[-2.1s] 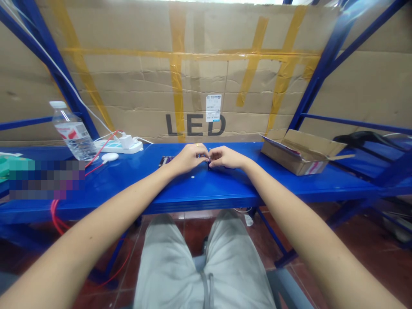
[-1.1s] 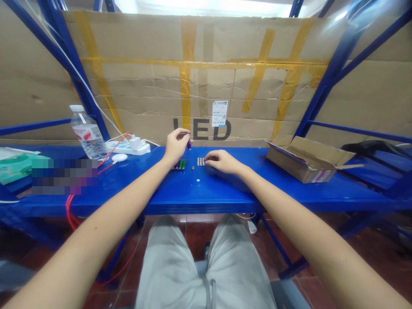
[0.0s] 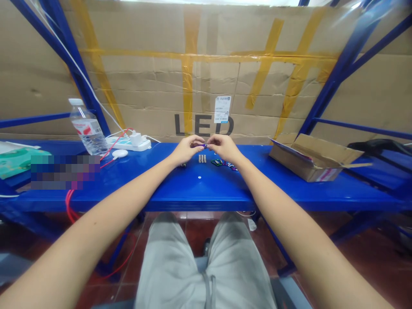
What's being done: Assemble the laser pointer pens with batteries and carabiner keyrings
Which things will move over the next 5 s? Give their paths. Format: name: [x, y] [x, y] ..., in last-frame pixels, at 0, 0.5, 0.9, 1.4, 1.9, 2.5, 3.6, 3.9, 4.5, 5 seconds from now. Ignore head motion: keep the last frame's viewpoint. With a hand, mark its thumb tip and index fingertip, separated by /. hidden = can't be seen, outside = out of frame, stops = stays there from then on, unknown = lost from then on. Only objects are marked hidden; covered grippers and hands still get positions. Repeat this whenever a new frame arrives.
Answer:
purple carabiner keyring: [233, 167] [233, 167] [233, 167] [233, 167] [233, 167] [233, 167] [233, 167] [237, 167] [213, 174] [209, 169]
left hand: [204, 148]/[205, 143] [204, 148]/[204, 149] [203, 147]/[205, 150] [205, 146]/[206, 148] [205, 151]/[203, 151] [208, 151]/[206, 152] [207, 146]/[207, 146] [204, 145]/[205, 146] [205, 146]/[205, 147] [202, 143]/[202, 145]
right hand: [209, 147]/[207, 146] [209, 148]/[208, 153] [209, 149]/[211, 155] [208, 148]/[211, 154] [209, 150]/[211, 156] [207, 153]/[212, 156] [218, 152]/[223, 153] [235, 170]/[239, 168] [216, 176]/[215, 175] [211, 173]/[211, 171]

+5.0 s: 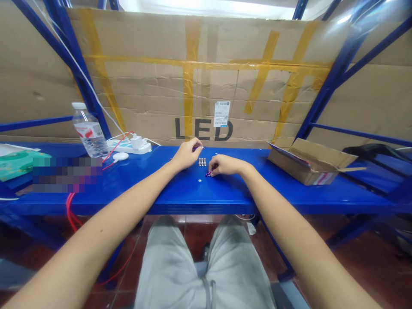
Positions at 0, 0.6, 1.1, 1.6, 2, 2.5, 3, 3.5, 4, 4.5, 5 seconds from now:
purple carabiner keyring: [209, 173] [214, 158] [211, 151] [212, 150] [212, 151] [212, 152] [212, 151] [211, 151] hidden hidden hidden
left hand: [202, 147]/[202, 148] [207, 153]/[205, 154] [209, 150]/[206, 150] [209, 147]/[206, 150] [209, 148]/[207, 152] [207, 153]/[207, 153] [206, 153]/[207, 153] [202, 149]/[201, 146] [210, 155]/[209, 149] [189, 125]/[206, 134] [188, 125]/[205, 135]
right hand: [211, 176]/[211, 175] [208, 153]/[213, 156] [209, 153]/[210, 154] [210, 150]/[215, 151] [210, 151]/[218, 150] [211, 155]/[215, 154] [212, 154]/[215, 155] [210, 151]/[211, 151] [207, 153]/[212, 156] stops

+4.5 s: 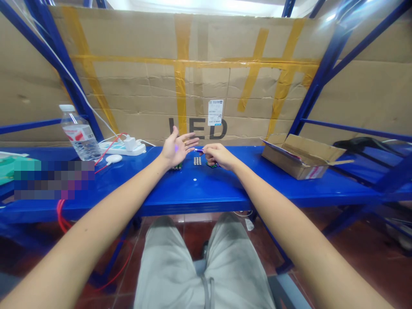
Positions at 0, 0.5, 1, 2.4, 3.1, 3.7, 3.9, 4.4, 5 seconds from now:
left hand: [182, 125]/[200, 133] [181, 125]/[199, 134] [176, 125]/[197, 134] [178, 125]/[198, 135] [178, 125]/[199, 135] [201, 149]/[199, 149] [195, 146]/[194, 146] [192, 155]/[191, 154] [190, 157]/[192, 156]
right hand: [201, 151]/[204, 155] [201, 152]/[204, 156] [201, 153]/[204, 156] [201, 152]/[205, 156] [202, 152]/[204, 156] [201, 152]/[201, 152] [204, 151]/[200, 146] [203, 157]/[202, 155] [207, 157]/[204, 158]

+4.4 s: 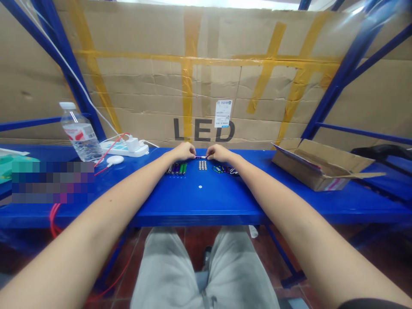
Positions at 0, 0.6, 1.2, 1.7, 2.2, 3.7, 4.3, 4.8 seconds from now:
purple laser pointer body: [200, 157] [200, 159] [210, 161] stops
green laser pointer body: [185, 169] [185, 169] [185, 169] [184, 168] [187, 168] [220, 159] [219, 162] [213, 163]
left hand: [197, 158]/[196, 157] [195, 160]/[196, 158] [190, 156]/[192, 155] [184, 163]/[188, 163] [186, 164]/[190, 164] [200, 167]/[205, 169] [201, 170]/[205, 171] [199, 174]/[201, 172]
right hand: [208, 160]/[207, 158] [212, 161]/[210, 161] [213, 159]/[210, 157] [192, 167]/[184, 168] [193, 170]/[186, 172] [219, 163]/[218, 159] [217, 165]/[217, 161] [214, 167]/[212, 162]

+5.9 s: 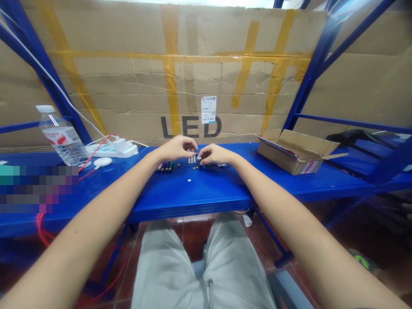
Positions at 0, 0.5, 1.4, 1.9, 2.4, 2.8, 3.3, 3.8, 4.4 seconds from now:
button cell battery: [194, 168] [194, 168] [193, 168] [193, 167] [200, 156] [200, 156] hidden hidden hidden
left hand: [194, 156]/[197, 153] [197, 159]/[202, 157] [195, 169]/[195, 169] [193, 170]/[191, 167] [200, 158]/[200, 158] [196, 155]/[198, 156] [198, 169]/[198, 170] [193, 167]/[196, 165] [193, 166]/[195, 168]

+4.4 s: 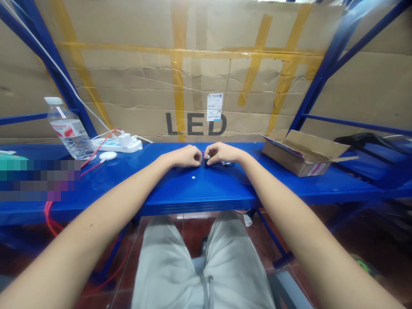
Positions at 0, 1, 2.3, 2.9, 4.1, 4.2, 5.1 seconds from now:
green laser pointer body: [207, 159] [206, 159] [204, 159] [203, 160] [200, 156] [199, 155] [200, 148]
button cell battery: [200, 162] [205, 153] hidden hidden hidden hidden hidden
left hand: [198, 164]/[199, 165] [204, 154]/[206, 152] [203, 153]/[205, 153] [203, 153]/[207, 153] [204, 165]/[196, 164] [203, 163]/[198, 163] [208, 147]/[200, 142]
right hand: [208, 165]/[207, 160] [205, 163]/[205, 156] [204, 166]/[201, 160] [204, 161]/[204, 155] [203, 155]/[205, 153] [203, 155]/[204, 153] [205, 147]/[209, 147]

